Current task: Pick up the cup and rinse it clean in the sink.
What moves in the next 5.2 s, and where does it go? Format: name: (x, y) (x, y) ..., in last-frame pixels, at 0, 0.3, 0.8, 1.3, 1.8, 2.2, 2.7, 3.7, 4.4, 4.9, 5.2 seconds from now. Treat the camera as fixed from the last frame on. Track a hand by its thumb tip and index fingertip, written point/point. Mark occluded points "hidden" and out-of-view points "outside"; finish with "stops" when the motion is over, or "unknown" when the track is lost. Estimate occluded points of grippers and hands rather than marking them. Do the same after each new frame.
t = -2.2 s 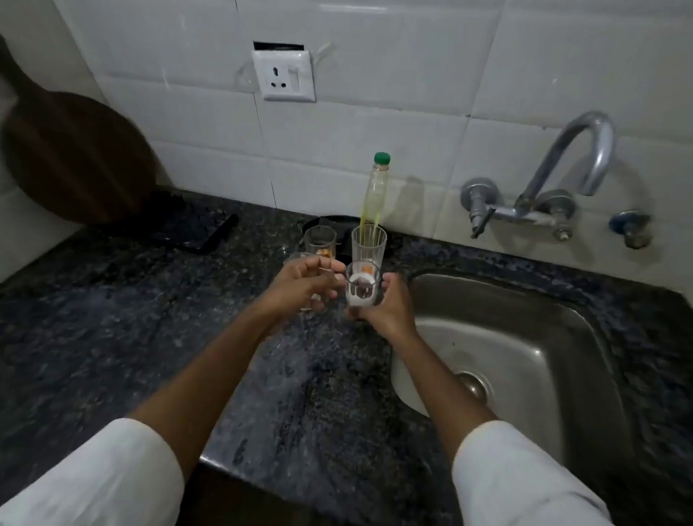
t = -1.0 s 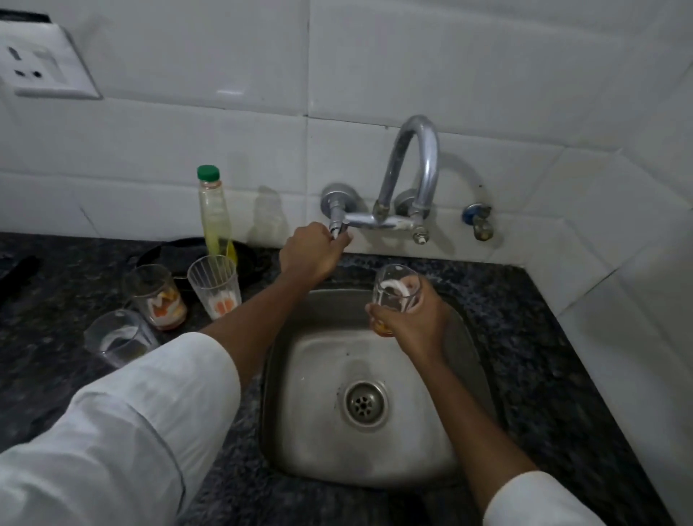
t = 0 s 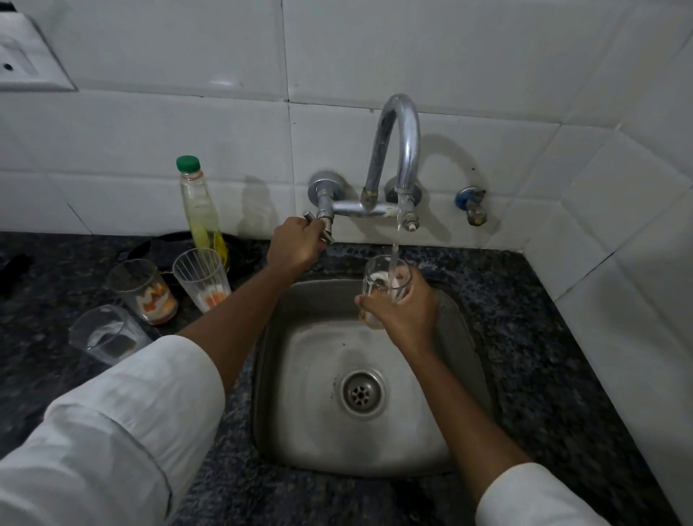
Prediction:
small clear drinking glass: (382, 290) (379, 290) (374, 309) (369, 297) (373, 301) (374, 313) (370, 300) (380, 317) (373, 319) (363, 300) (368, 299)
left hand: (319, 220)/(325, 242) (352, 278)/(367, 299) (366, 286)/(385, 301) (359, 284)/(379, 300) (365, 285)/(381, 300) (369, 296)/(377, 313) (359, 292)/(372, 303) (397, 338)/(379, 297) (367, 298)/(376, 311) (356, 292)/(374, 301) (355, 297)/(379, 306)
right hand: (356, 298)/(387, 283) (353, 294)/(386, 282) (379, 330)/(375, 321) (358, 311)/(355, 315) (362, 320)/(360, 321) (369, 327)/(360, 316) (357, 314)/(353, 313) (391, 324)/(372, 320) (377, 335)/(362, 320) (357, 311)/(346, 312) (359, 315)/(352, 315)

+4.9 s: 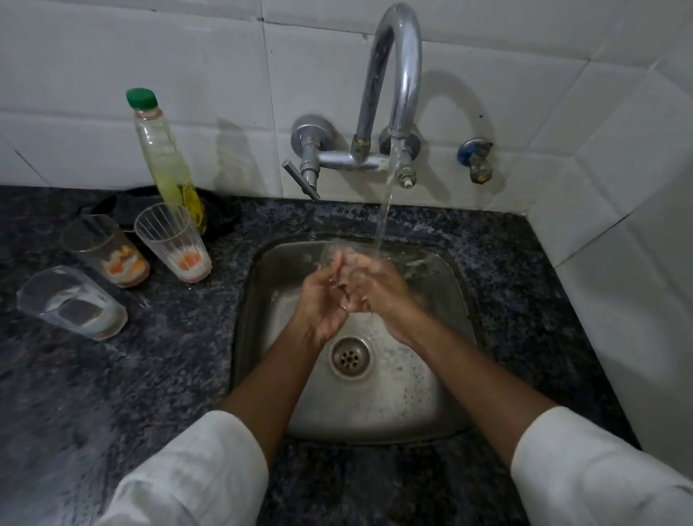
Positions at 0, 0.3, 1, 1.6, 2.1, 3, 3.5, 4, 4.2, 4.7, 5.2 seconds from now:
small clear drinking glass: (351, 264) (356, 263) (356, 271) (356, 269) (358, 283) (369, 286) (363, 290) (367, 271) (365, 279) (367, 276) (333, 280)
left hand: (343, 255)/(363, 265) (343, 260)/(369, 271) (345, 260)/(364, 273) (342, 261)/(367, 266) (384, 301)/(360, 265) (392, 311)/(382, 269) (373, 302)/(386, 271) (390, 299)/(379, 266) (382, 304)/(384, 266) (381, 321)/(381, 288) (350, 308)/(336, 263)
right hand: (343, 276)/(331, 277) (345, 280)/(338, 280) (345, 296)/(341, 294) (345, 284)/(336, 284) (380, 279)/(360, 284) (370, 250)/(371, 269) (365, 246)/(371, 270) (364, 243)/(369, 262) (367, 245)/(368, 263) (368, 242)/(373, 264) (353, 286)/(341, 298)

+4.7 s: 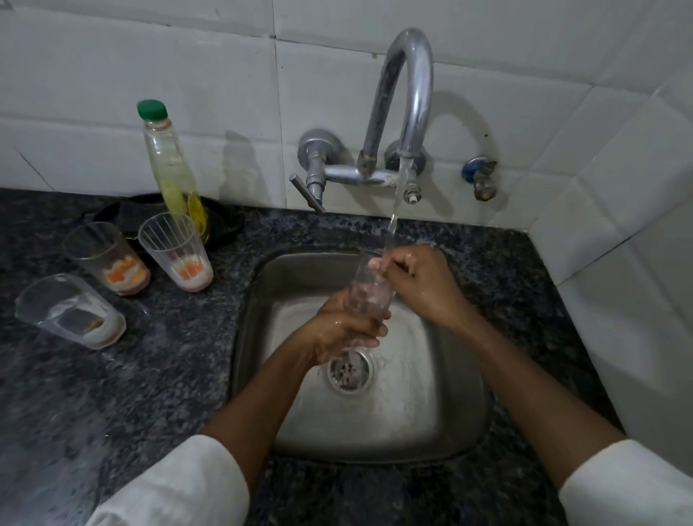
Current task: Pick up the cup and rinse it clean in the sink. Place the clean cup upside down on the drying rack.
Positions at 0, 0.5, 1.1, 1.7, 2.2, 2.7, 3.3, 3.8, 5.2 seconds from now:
small clear drinking glass: (370, 291) (336, 294) (261, 289) (242, 296) (291, 391) outside outside outside outside
left hand: (384, 337)/(384, 303) (353, 323)/(339, 278) (293, 302)/(279, 251) (296, 297)/(278, 249) (280, 290)/(284, 285) outside outside outside (10, 256)/(22, 235)
right hand: (373, 257)/(378, 279) (355, 299)/(343, 312) (288, 188)/(323, 195) (286, 325)/(292, 276) (284, 372)/(318, 348) (32, 372)/(94, 269) outside outside (51, 350)/(103, 303)

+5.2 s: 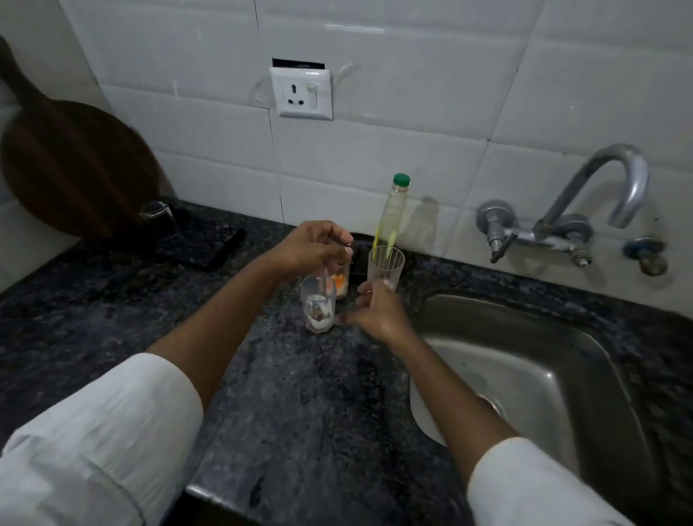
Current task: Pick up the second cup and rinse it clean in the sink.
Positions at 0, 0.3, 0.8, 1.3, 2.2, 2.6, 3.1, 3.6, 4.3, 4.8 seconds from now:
clear faceted drinking glass: (318, 303) (319, 296) (465, 316) (546, 311) (553, 303) (552, 309) (538, 315) (535, 310) (534, 314) (528, 321)
left hand: (347, 255)/(349, 244) (316, 248)/(316, 243) (452, 257)/(450, 258) (520, 240)/(484, 260) (508, 237)/(488, 264) (530, 305)/(562, 320) (529, 302)/(542, 320) (529, 301)/(544, 315) (531, 310)/(543, 320) (535, 315)/(528, 320)
right hand: (333, 318)/(357, 297) (286, 300)/(323, 288) (439, 314)/(471, 310) (527, 310)/(560, 305) (534, 299)/(570, 294) (541, 301)/(572, 299) (542, 323)/(540, 332) (528, 316)/(518, 320) (533, 313)/(522, 320) (532, 345)/(522, 344)

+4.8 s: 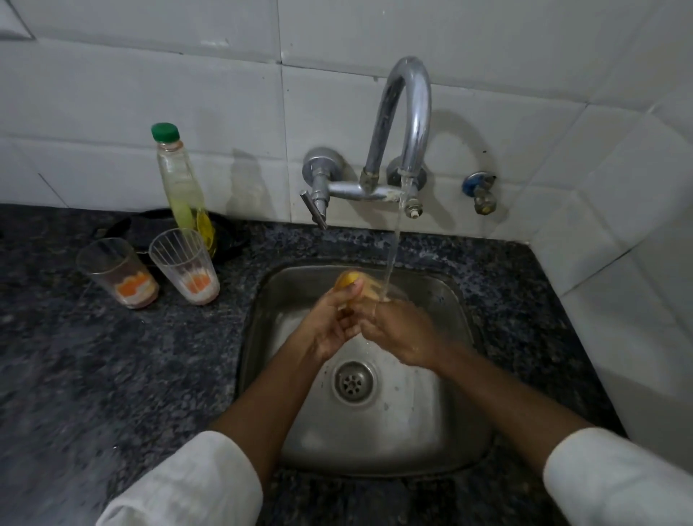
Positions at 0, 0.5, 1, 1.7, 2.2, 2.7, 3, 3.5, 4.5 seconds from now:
clear faceted drinking glass: (364, 290) (371, 287) (371, 292) (369, 306) (377, 306) (367, 309) (367, 317) (375, 297) (370, 296)
left hand: (364, 285)/(367, 287) (355, 294)/(364, 289) (367, 282)/(374, 293) (367, 290)/(373, 304) (396, 330)/(373, 286) (349, 298)/(371, 308) (356, 295)/(364, 314) (364, 300)/(373, 302) (356, 293)/(377, 302)
right hand: (360, 322)/(353, 321) (359, 297)/(345, 297) (358, 319)/(347, 315) (365, 335)/(359, 328) (387, 302)/(364, 302) (364, 328)/(350, 318) (361, 335)/(355, 337) (357, 304)/(348, 308) (359, 309)/(352, 316)

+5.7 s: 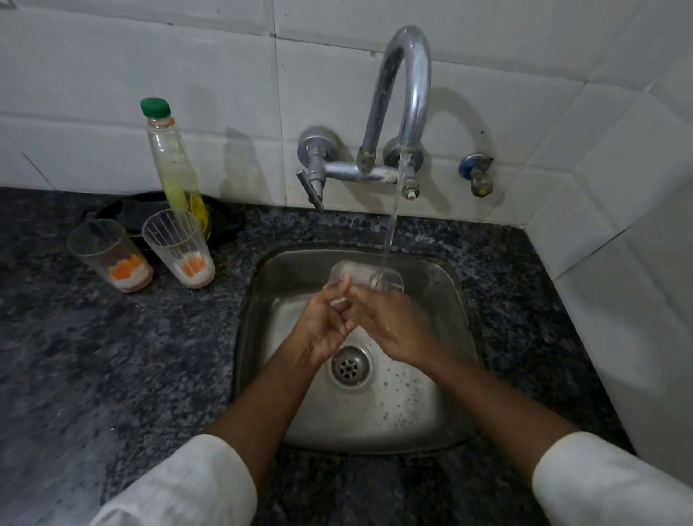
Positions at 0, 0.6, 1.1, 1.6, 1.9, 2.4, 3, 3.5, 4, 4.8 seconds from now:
clear faceted drinking glass: (366, 279) (366, 285) (352, 285) (376, 297) (362, 305) (363, 294) (373, 296) (378, 285) (378, 292) (379, 283)
left hand: (356, 280)/(360, 284) (356, 280)/(378, 286) (363, 277)/(365, 284) (372, 303)/(370, 273) (378, 307)/(387, 297) (379, 322)/(378, 279) (393, 308)/(388, 287) (406, 304)/(388, 271) (404, 319)/(390, 277) (399, 316)/(379, 278)
right hand: (353, 304)/(344, 303) (350, 301)/(352, 308) (359, 301)/(354, 291) (386, 265)/(372, 273) (359, 259)/(370, 278) (380, 278)/(372, 288) (372, 268)/(374, 279) (372, 257)/(384, 279) (375, 262)/(380, 281) (382, 257)/(395, 282)

